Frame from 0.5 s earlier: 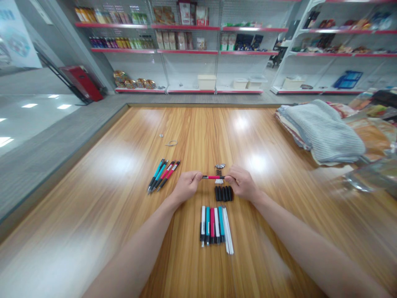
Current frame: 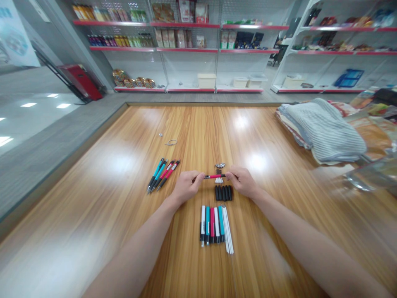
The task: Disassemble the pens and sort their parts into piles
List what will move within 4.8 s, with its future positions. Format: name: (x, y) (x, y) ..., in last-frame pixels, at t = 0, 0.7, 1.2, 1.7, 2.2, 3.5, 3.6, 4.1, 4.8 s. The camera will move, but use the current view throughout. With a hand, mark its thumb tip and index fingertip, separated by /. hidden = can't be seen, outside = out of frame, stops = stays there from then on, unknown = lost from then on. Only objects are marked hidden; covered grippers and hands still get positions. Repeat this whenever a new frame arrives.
left hand: (203, 175)/(196, 185) (202, 174)/(204, 177) (206, 180)/(205, 186) (205, 173)/(201, 187) (207, 175)/(205, 178) (205, 173)/(204, 183) (203, 173)/(202, 186) (206, 174)/(207, 179) (207, 175)/(207, 178)

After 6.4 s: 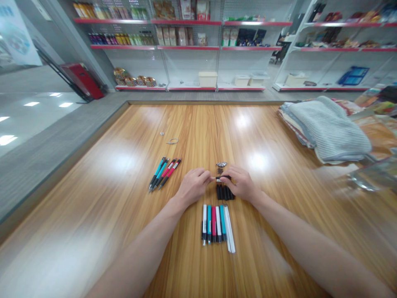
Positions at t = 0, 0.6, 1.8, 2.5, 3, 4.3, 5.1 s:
black pen grip: (226, 177) (227, 177) (234, 167) (235, 171) (233, 173) (240, 193) (239, 189)
left hand: (211, 179)/(209, 182) (214, 180)/(205, 184) (212, 178)/(201, 184) stops
right hand: (223, 179)/(222, 179) (225, 178)/(224, 178) (234, 173)/(230, 171) (236, 163)/(237, 174) (233, 169)/(233, 172) (238, 198)/(238, 190) (236, 196)/(237, 185)

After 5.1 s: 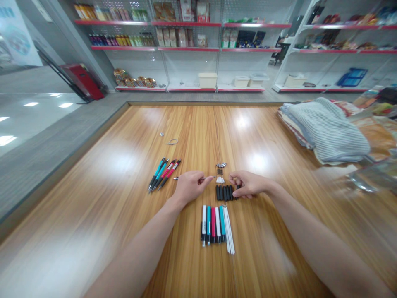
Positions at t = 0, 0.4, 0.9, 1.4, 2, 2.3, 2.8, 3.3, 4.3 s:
black pen grip: (238, 190) (239, 189) (240, 186) (241, 187) (241, 187) (239, 186) (238, 186) (235, 185) (232, 195)
black pen grip: (232, 193) (232, 193) (232, 193) (235, 194) (236, 194) (236, 193) (254, 197) (251, 202) (251, 202)
right hand: (235, 196)/(236, 186) (235, 195)/(232, 185) (236, 192)/(233, 189) (242, 194)/(233, 192) (242, 194)/(234, 192) (243, 194)/(238, 190) (243, 191)/(248, 190) (234, 188)/(245, 193) (233, 191)/(238, 198)

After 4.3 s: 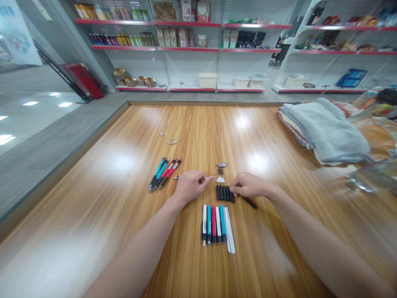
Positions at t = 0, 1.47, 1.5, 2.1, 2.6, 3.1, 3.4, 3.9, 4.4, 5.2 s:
black pen grip: (251, 203) (238, 190) (238, 190) (236, 195) (237, 194) (236, 192) stops
right hand: (233, 190)/(238, 197) (241, 193)/(249, 197) (241, 194)/(249, 198) (237, 196)/(246, 201) (237, 209)/(231, 188) (235, 201)/(233, 190) (234, 203)/(232, 189) (239, 201)/(234, 190) (234, 202)/(234, 191) (234, 203)/(230, 188)

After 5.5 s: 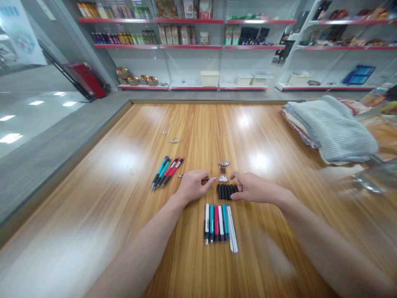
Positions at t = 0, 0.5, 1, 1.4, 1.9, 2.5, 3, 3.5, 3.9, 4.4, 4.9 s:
right hand: (234, 197)/(231, 182) (224, 186)/(225, 179) (225, 181)/(226, 184) (233, 169)/(232, 171) (229, 172)/(234, 175) (232, 171)/(231, 172) stops

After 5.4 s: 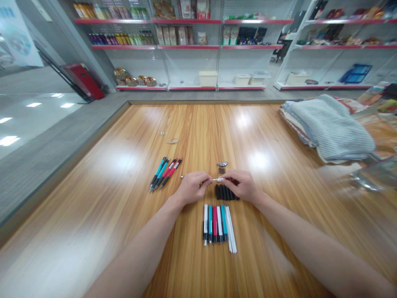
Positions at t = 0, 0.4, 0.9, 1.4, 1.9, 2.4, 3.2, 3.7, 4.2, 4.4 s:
white ink refill: (215, 180) (224, 173) (242, 211) (241, 225) stops
right hand: (224, 182)/(221, 181) (237, 167)/(237, 171) (243, 193)/(246, 194) (240, 206)/(245, 208) (242, 216)/(249, 217) (239, 190)/(249, 199) (236, 190)/(243, 196) (239, 194)/(243, 198) (241, 212)/(251, 212) (241, 219)/(252, 217)

